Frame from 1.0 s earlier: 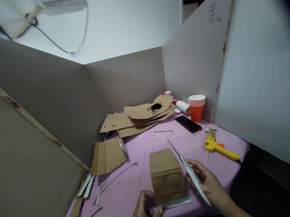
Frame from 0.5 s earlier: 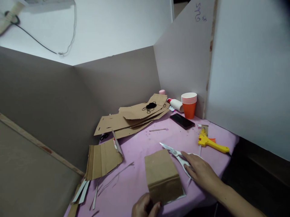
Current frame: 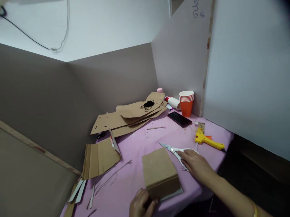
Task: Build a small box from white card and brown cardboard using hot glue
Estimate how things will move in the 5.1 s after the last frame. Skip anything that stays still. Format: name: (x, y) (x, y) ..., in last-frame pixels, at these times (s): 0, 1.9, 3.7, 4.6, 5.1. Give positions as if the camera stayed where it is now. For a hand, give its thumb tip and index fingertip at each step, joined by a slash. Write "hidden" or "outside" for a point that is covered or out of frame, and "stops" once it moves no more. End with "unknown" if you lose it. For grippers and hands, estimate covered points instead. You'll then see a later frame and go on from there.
folded brown cardboard box with white card base: hidden (161, 171) (153, 166) (158, 165) (159, 165)
right hand: (184, 159)/(177, 155) (180, 180)/(178, 188) (171, 171)/(172, 177) (171, 174)/(173, 181) (171, 174)/(172, 181)

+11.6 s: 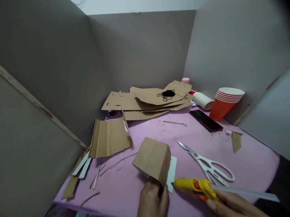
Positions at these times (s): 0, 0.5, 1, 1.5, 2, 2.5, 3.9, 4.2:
yellow hot glue gun: hidden hidden (201, 180) (201, 177) (201, 176) (201, 176) (197, 171) (197, 170)

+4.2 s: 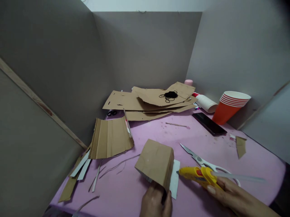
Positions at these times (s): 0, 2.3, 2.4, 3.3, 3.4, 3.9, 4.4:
yellow hot glue gun: (204, 176) hidden (203, 168) (205, 177) (203, 177) (204, 169) (205, 174)

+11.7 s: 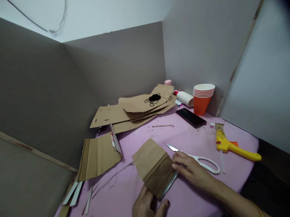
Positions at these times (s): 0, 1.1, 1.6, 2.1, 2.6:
folded brown cardboard box with white card base: (155, 169) (161, 168) stops
right hand: (172, 163)/(176, 172) (179, 171)/(182, 181) (180, 172)/(184, 183) (180, 172)/(183, 182) (181, 173)/(186, 185)

